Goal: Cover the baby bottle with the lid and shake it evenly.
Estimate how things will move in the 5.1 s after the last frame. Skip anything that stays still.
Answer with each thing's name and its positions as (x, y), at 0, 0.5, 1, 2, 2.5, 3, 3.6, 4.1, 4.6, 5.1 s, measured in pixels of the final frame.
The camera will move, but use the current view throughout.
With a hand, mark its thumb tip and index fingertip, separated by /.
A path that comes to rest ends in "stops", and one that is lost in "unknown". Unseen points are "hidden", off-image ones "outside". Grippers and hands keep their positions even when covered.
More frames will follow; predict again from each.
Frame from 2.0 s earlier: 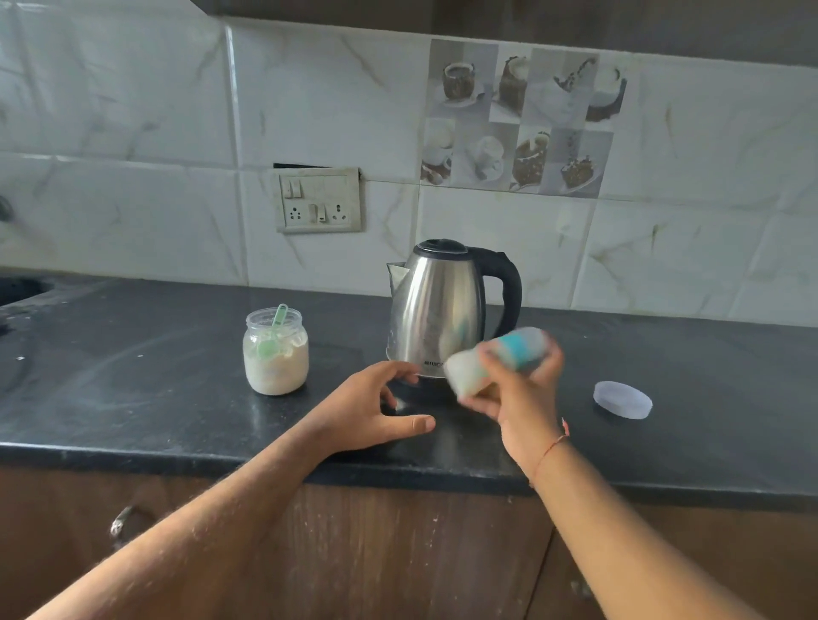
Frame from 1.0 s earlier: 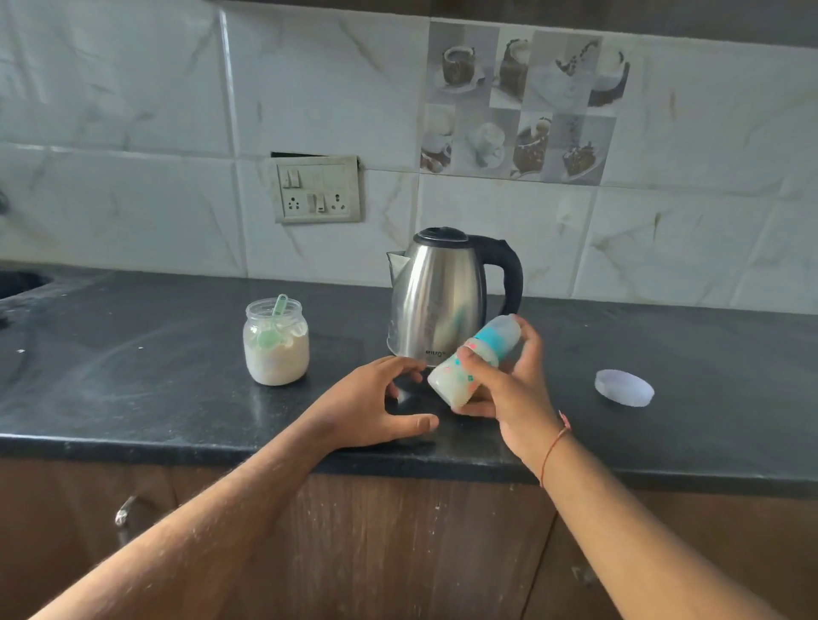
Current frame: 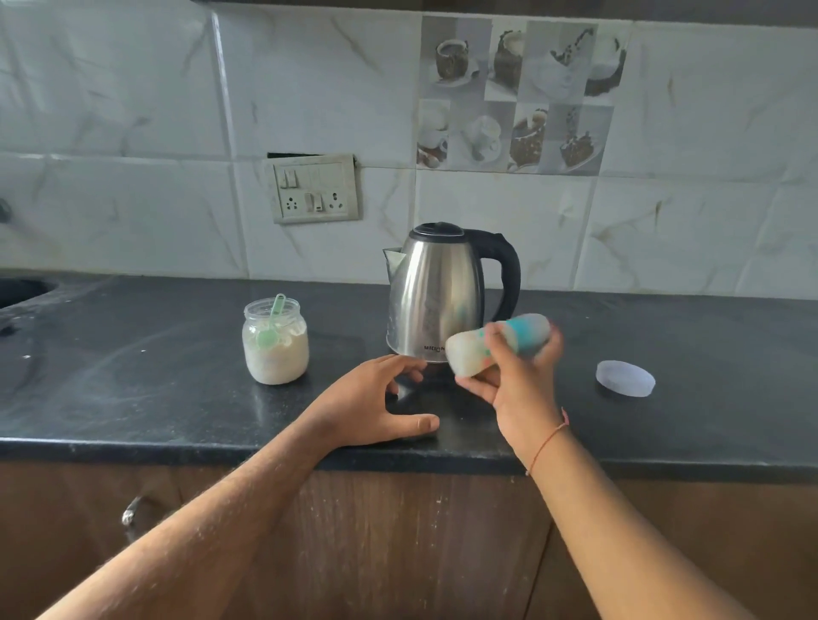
baby bottle with blue collar: (497, 344) (554, 355) (550, 349) (468, 359) (504, 344) (557, 355) (501, 344) (545, 348) (566, 354) (543, 345)
right hand: (495, 322)/(531, 324) (531, 320)/(561, 340) (540, 324)/(570, 343) (475, 333)/(510, 322) (501, 323)/(539, 324) (538, 325)/(570, 343) (503, 322)/(537, 327) (532, 318)/(561, 335) (543, 324)/(570, 344) (535, 324)/(559, 339)

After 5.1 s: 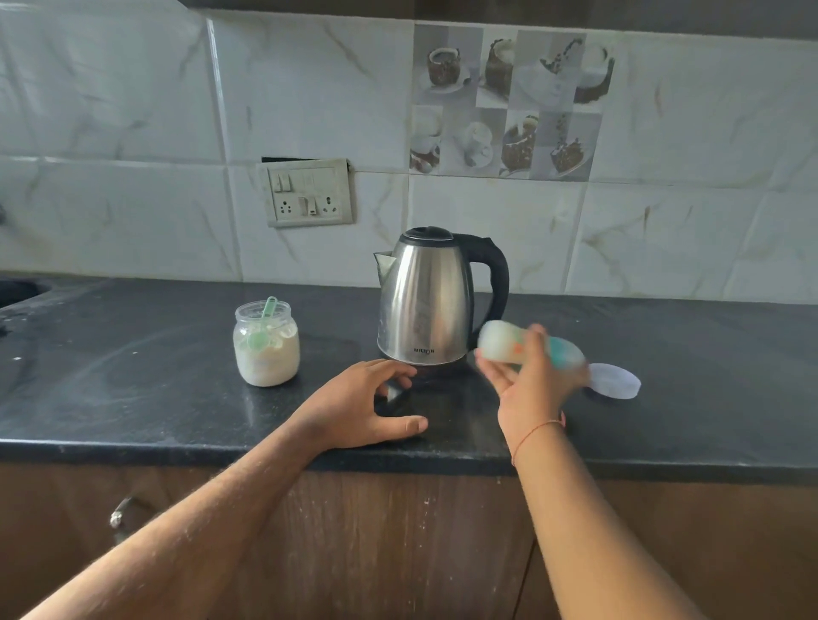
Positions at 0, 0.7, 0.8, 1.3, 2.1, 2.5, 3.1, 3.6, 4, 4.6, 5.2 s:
baby bottle with blue collar: (532, 348) (470, 358) (531, 348) (486, 351) (483, 351) (543, 355) (466, 355) (424, 358) (436, 359) (451, 362) (541, 340)
left hand: (425, 421)/(416, 370) (425, 421)/(415, 368) (424, 420)/(416, 368) (423, 419)/(414, 367) (424, 420)/(415, 367) (424, 419)/(415, 367) (425, 419)/(419, 370) (423, 408)/(415, 380) (420, 412)/(411, 385) (420, 410)/(412, 380) (421, 404)/(415, 377)
right hand: (523, 327)/(548, 341) (486, 332)/(512, 330) (527, 327)/(554, 341) (488, 328)/(517, 327) (498, 326)/(516, 334) (535, 329)/(557, 348) (454, 340)/(494, 319) (400, 370)/(445, 319) (426, 383)/(464, 329) (429, 393)/(465, 345) (526, 360)/(550, 338)

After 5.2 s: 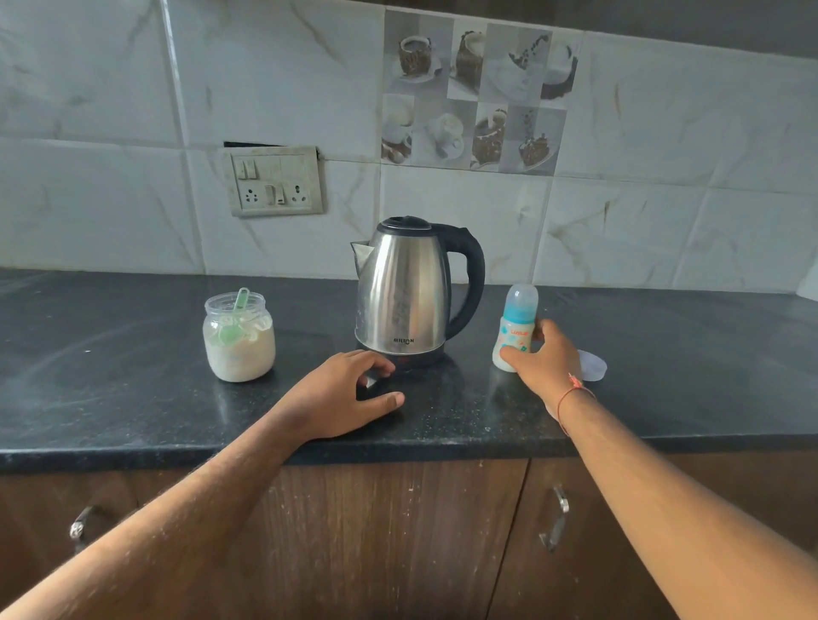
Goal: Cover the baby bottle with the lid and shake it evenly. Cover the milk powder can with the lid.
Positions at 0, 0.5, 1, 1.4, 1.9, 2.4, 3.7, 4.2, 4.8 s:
clear milk powder jar: (239, 339) (239, 339) (239, 339) (239, 339) (255, 339) (392, 359) (407, 359) stops
pale lavender jar lid: (587, 366) (587, 366) (582, 363) (579, 361) (551, 364) (485, 376) (396, 320) (394, 321) (403, 324)
left hand: (403, 393)/(395, 367) (404, 392)/(394, 364) (359, 361)/(350, 317) (302, 346)/(182, 297) (300, 351)/(242, 336) (429, 382)/(387, 351) (438, 395)/(410, 347) (437, 394)/(407, 347) (436, 395)/(408, 356)
right hand: (502, 347)/(524, 326) (501, 334)/(524, 316) (527, 352)/(556, 316) (550, 363)/(597, 352) (522, 364)/(565, 332) (467, 392)/(484, 335) (399, 341)/(373, 306) (376, 339)/(392, 314) (398, 287)/(401, 296)

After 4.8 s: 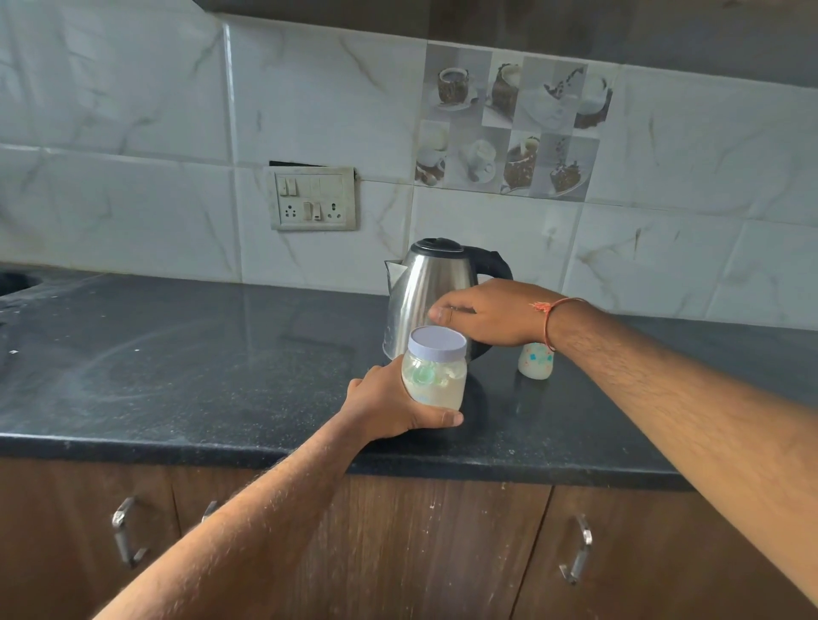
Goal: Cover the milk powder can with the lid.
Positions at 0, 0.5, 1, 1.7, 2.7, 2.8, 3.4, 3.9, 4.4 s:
clear milk powder jar: (433, 376) (434, 376) (433, 376) (434, 377) (429, 377) (428, 376) (428, 378) (426, 375) (372, 368)
pale lavender jar lid: (437, 343) (437, 344) (435, 343) (434, 343) (425, 348) (425, 347) (425, 349) (423, 344) (372, 336)
left hand: (462, 414)/(435, 373) (464, 416)/(434, 374) (466, 413)/(436, 369) (467, 413)/(435, 362) (460, 416)/(436, 358) (461, 415)/(436, 362) (460, 416)/(432, 357) (456, 415)/(428, 367) (407, 402)/(360, 363)
right hand: (431, 307)/(432, 315) (433, 310)/(428, 317) (420, 340)/(417, 313) (420, 358)/(409, 308) (404, 357)/(397, 336) (401, 352)/(400, 333) (401, 357)/(403, 335) (399, 351)/(410, 336) (507, 383)/(518, 374)

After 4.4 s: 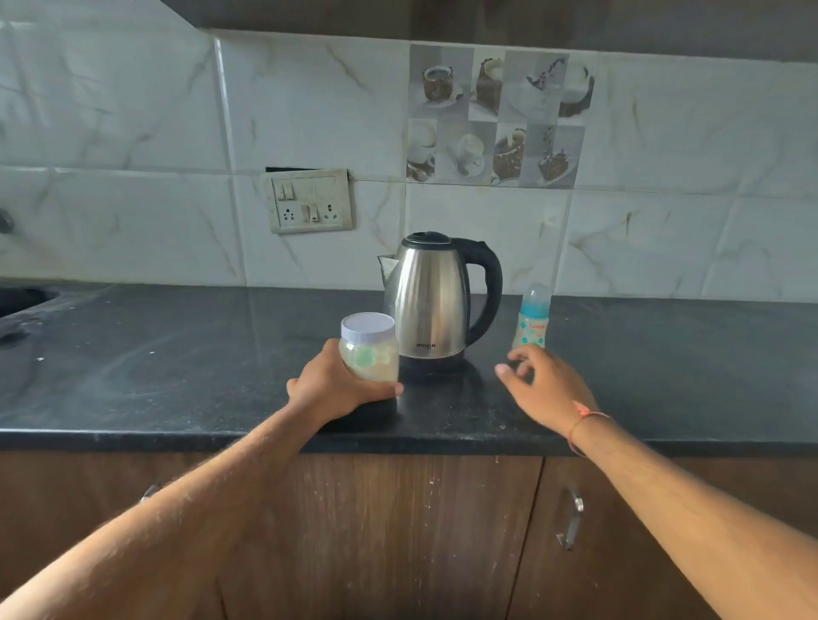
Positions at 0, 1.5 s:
clear milk powder jar: (369, 357) (329, 324)
pale lavender jar lid: (368, 327) (328, 295)
left hand: (403, 386)/(359, 354) (357, 346)/(315, 334)
right hand: (498, 364)/(509, 357) (513, 351)/(537, 340)

